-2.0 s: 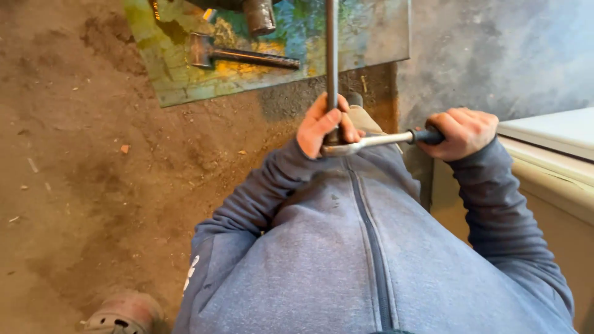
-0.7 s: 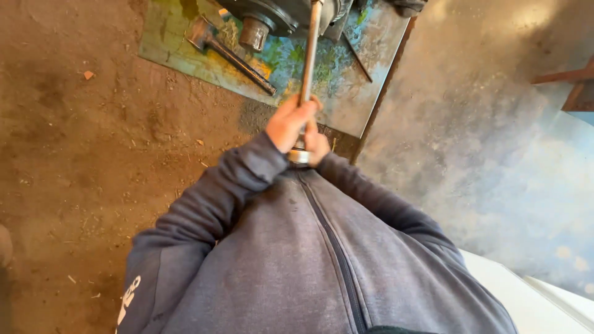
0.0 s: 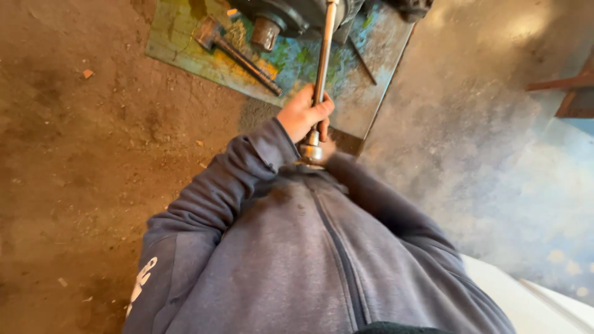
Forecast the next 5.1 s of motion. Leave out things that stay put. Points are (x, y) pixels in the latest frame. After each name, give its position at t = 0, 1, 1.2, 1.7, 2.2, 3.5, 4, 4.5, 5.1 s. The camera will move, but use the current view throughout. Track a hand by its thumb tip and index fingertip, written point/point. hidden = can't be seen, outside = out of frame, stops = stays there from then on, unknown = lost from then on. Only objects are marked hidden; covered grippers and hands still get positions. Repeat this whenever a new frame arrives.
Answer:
ratchet wrench with long extension bar: (316, 116) (285, 90) (285, 92) (269, 103) (291, 121) (337, 120) (357, 110) (306, 84) (275, 51)
slim chrome socket: (332, 3) outside outside outside outside outside outside outside hidden
left hand: (328, 100)/(324, 100) (296, 86)/(296, 77) (281, 98)/(290, 72) (224, 98)/(242, 80) (250, 135)/(265, 100) (319, 134)/(324, 89) (373, 113)/(359, 65) (309, 88)/(312, 51) (280, 53)/(285, 36)
right hand: (304, 154)/(309, 140) (291, 141)/(294, 129) (311, 142)/(322, 135) (334, 181)/(339, 154) (324, 162)/(329, 149) (411, 133)/(384, 138) (391, 129)/(373, 135) (350, 132)/(362, 129) (309, 95)/(329, 105)

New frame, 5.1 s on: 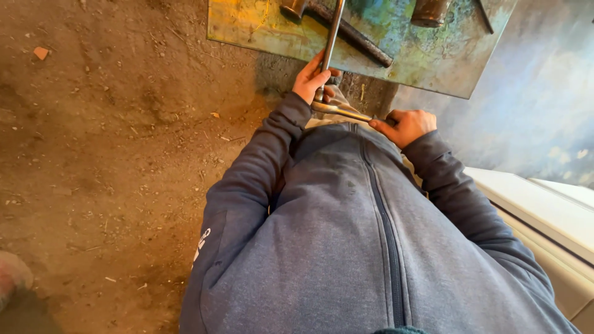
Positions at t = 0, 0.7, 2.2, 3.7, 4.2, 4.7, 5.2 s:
ratchet wrench with long extension bar: (324, 74) (318, 76) (302, 77) (317, 70) (325, 108) (310, 139) (188, 139)
slim chrome socket: hidden hidden outside hidden (364, 68) hidden hidden
left hand: (327, 73)/(327, 50) (308, 62)/(324, 55) (312, 76)/(299, 86) (321, 67)/(315, 78) (324, 117)/(314, 114) (306, 150)/(290, 141) (194, 151)/(173, 153)
right hand: (373, 124)/(392, 126) (366, 135)/(386, 123) (342, 113)/(349, 107) (376, 118)/(378, 113) (390, 64)/outside (365, 128)/(377, 113) (470, 30)/(484, 27)

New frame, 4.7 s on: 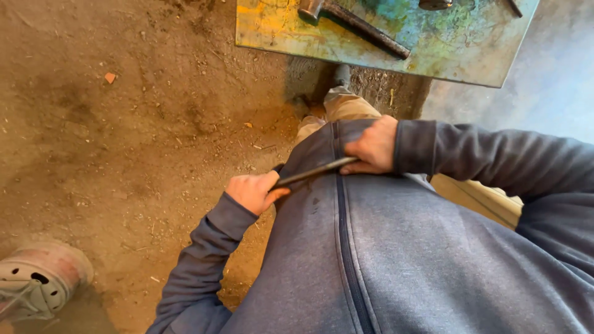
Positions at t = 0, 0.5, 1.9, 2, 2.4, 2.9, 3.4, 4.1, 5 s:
ratchet wrench with long extension bar: (292, 180) (180, 171) (182, 133) (174, 120) (183, 89) (190, 101) (206, 115) (254, 123) (274, 37)
wider chrome socket: hidden hidden hidden hidden (295, 73) (294, 118) (300, 145) (350, 108) outside
left hand: (290, 190)/(274, 180) (184, 184)/(165, 185) (177, 146)/(170, 135) (174, 130)/(166, 123) (176, 99)/(173, 89) (180, 108)/(182, 96) (195, 122)/(198, 111) (241, 134)/(243, 120) (280, 19)/(292, 43)
right hand: (349, 173)/(364, 156) (479, 63)/(497, 59) unknown

